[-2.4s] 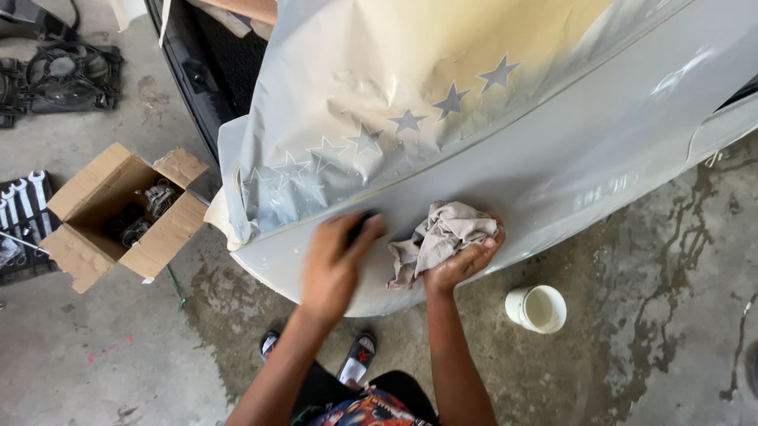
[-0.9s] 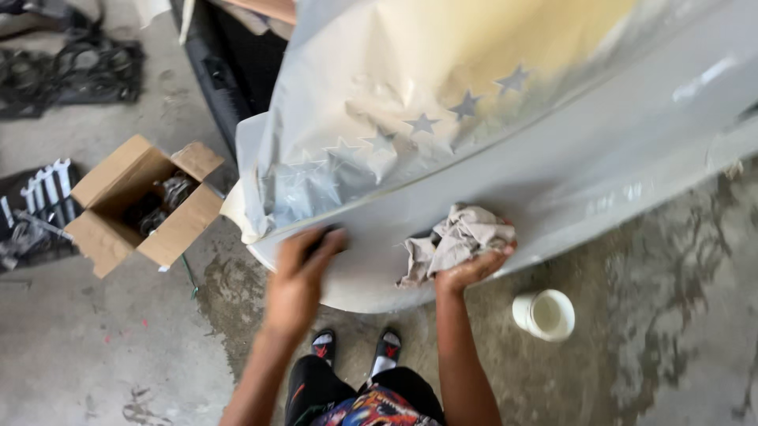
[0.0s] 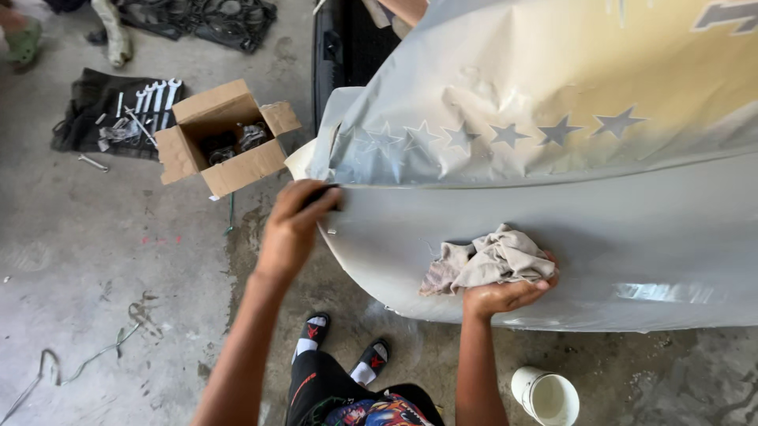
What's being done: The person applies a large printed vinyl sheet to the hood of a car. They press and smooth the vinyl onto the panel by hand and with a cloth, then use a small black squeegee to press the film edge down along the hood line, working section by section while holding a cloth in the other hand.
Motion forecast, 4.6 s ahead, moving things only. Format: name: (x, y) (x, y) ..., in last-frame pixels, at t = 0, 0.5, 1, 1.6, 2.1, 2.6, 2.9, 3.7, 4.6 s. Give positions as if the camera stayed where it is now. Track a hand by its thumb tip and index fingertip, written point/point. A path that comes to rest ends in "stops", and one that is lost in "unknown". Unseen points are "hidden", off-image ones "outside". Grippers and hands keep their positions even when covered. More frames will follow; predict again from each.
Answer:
small black squeegee block: (323, 196) (375, 207) (346, 214) (227, 246) (430, 194) (458, 206) (440, 206) (430, 211) (512, 195)
crumpled beige cloth: (491, 260) (493, 259) (491, 256) (491, 258) (489, 255) (497, 257) (516, 263) (713, 197) (681, 184)
left hand: (337, 214)/(345, 202) (366, 225)/(375, 210) (340, 220)/(346, 205) (231, 258)/(229, 231) (389, 219)/(420, 185) (434, 232)/(455, 202) (431, 220)/(440, 205) (421, 233)/(439, 207) (493, 217)/(512, 198)
right hand: (548, 278)/(544, 249) (546, 278)/(540, 248) (547, 280)/(542, 249) (544, 280)/(540, 250) (544, 272)/(539, 243) (545, 275)/(539, 245) (613, 277)/(596, 246) (750, 179)/outside (707, 169)/(755, 166)

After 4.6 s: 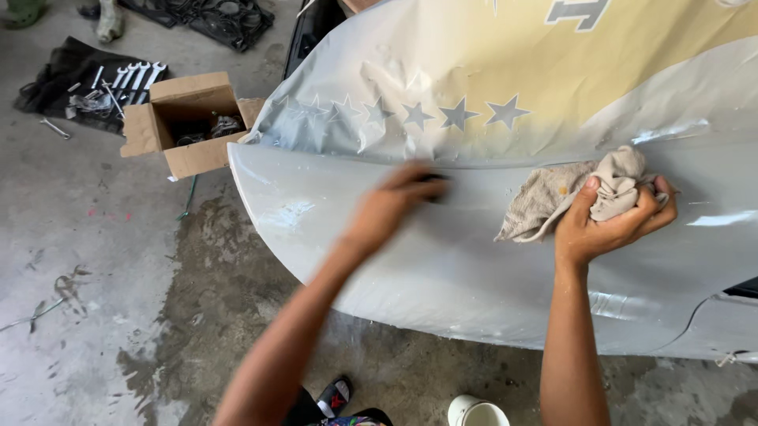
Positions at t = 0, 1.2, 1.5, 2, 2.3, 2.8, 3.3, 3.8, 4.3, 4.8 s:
small black squeegee block: (431, 186) (374, 174) (326, 175) (284, 167) (468, 186) (483, 182) (496, 187) (465, 178) (448, 195) (448, 184)
left hand: (412, 204)/(431, 189) (369, 186)/(384, 176) (331, 184)/(350, 174) (305, 180)/(328, 162) (432, 196)/(464, 184) (456, 193)/(480, 176) (460, 196)/(489, 183) (420, 188)/(451, 176) (401, 201)/(429, 190) (395, 192)/(423, 179)

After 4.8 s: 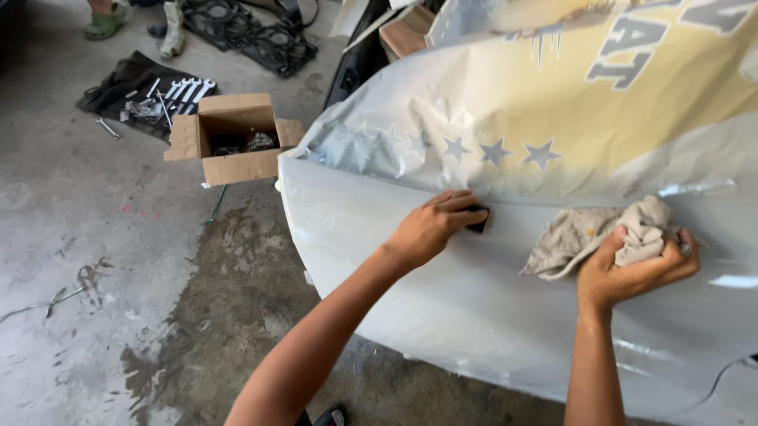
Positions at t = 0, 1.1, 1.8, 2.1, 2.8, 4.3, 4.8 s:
small black squeegee block: (475, 218) (292, 166) (499, 214) (306, 187) (441, 204) (439, 212) (466, 245)
left hand: (424, 220)/(452, 211) (304, 171)/(318, 163) (458, 220)/(472, 206) (342, 201)/(353, 185) (413, 215)/(429, 201) (417, 228)/(434, 212) (426, 248)/(447, 235)
right hand: (618, 228)/(659, 232) (627, 228)/(666, 230) (626, 226)/(664, 227) (626, 224)/(665, 231) (585, 214)/(616, 227) (628, 240)/(648, 235) (624, 241)/(646, 232)

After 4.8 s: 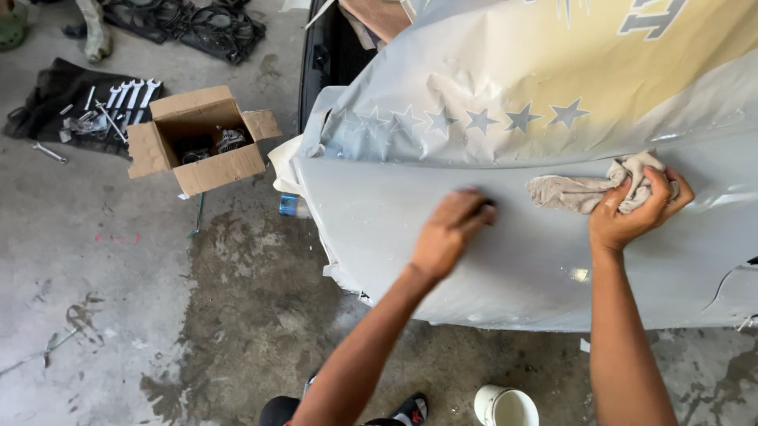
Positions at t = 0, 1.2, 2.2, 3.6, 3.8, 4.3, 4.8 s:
small black squeegee block: (483, 209) (328, 215) (317, 225) (336, 206) (407, 235) (365, 223) (360, 228)
crumpled beige cloth: (598, 187) (603, 185) (604, 183) (609, 178) (607, 176) (570, 173) (557, 170)
left hand: (443, 220)/(463, 203) (360, 229)/(370, 208) (342, 236)/(351, 223) (355, 222)/(349, 206) (393, 244)/(395, 223) (370, 228)/(354, 206) (351, 224)/(333, 206)
right hand: (628, 179)/(648, 168) (634, 176)/(648, 171) (638, 175)/(651, 170) (641, 170)/(655, 163) (635, 167)/(648, 161) (565, 178)/(591, 162) (528, 187)/(546, 188)

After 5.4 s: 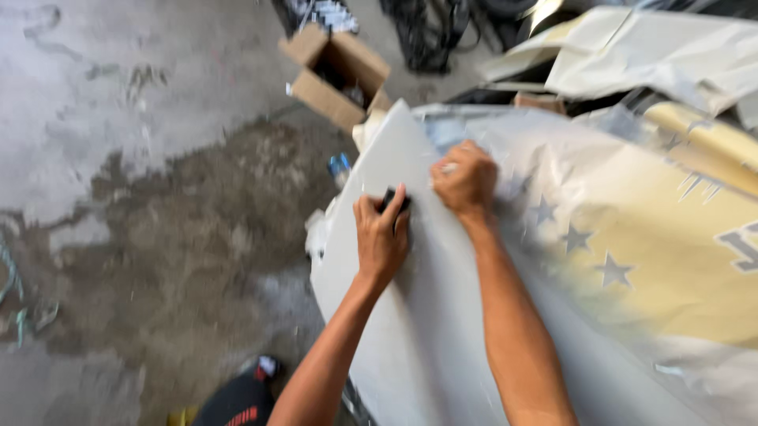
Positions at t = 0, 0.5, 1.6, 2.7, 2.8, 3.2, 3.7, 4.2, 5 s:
small black squeegee block: (394, 201) (405, 218) (382, 129) (393, 229) (392, 220) (392, 239) (385, 237) (362, 181) (396, 235)
crumpled beige cloth: (450, 169) (532, 282) (526, 281) (620, 337) (621, 350) (598, 342) stops
left hand: (400, 209)/(401, 182) (407, 204)/(412, 177) (383, 163)/(386, 141) (399, 227)/(408, 203) (394, 218)/(406, 193) (391, 225)/(401, 200) (384, 222)/(397, 202) (367, 187)/(375, 166) (382, 228)/(396, 198)
right hand: (443, 167)/(447, 172) (519, 273)/(532, 274) (521, 277)/(532, 275) (605, 332)/(627, 321) (605, 340)/(625, 332) (585, 342)/(602, 335) (583, 341)/(598, 336) stops

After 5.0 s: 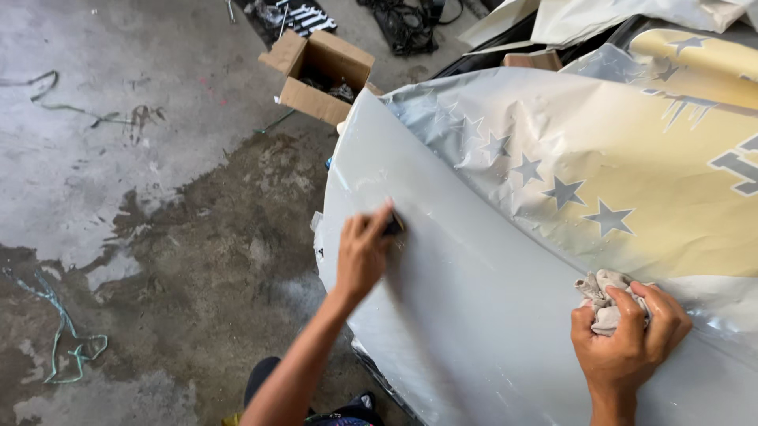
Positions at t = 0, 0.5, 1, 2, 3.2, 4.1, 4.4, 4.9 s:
small black squeegee block: (390, 224) (389, 233) (372, 208) (377, 189) (362, 153) (415, 247) (382, 178) (364, 159)
crumpled beige cloth: (610, 299) (606, 302) (604, 299) (602, 299) (596, 299) (444, 213) (459, 206) (616, 335)
left hand: (376, 219)/(382, 187) (375, 224)/(378, 201) (368, 200)/(365, 184) (373, 200)/(374, 183) (371, 170)/(369, 150) (410, 249)/(411, 216) (395, 207)/(388, 178) (377, 184)/(372, 157)
right hand: (595, 300)/(610, 295) (597, 303)/(612, 297) (592, 300)/(608, 297) (589, 303)/(606, 294) (583, 302)/(601, 292) (437, 211)/(446, 209) (450, 201)/(459, 200) (589, 334)/(607, 347)

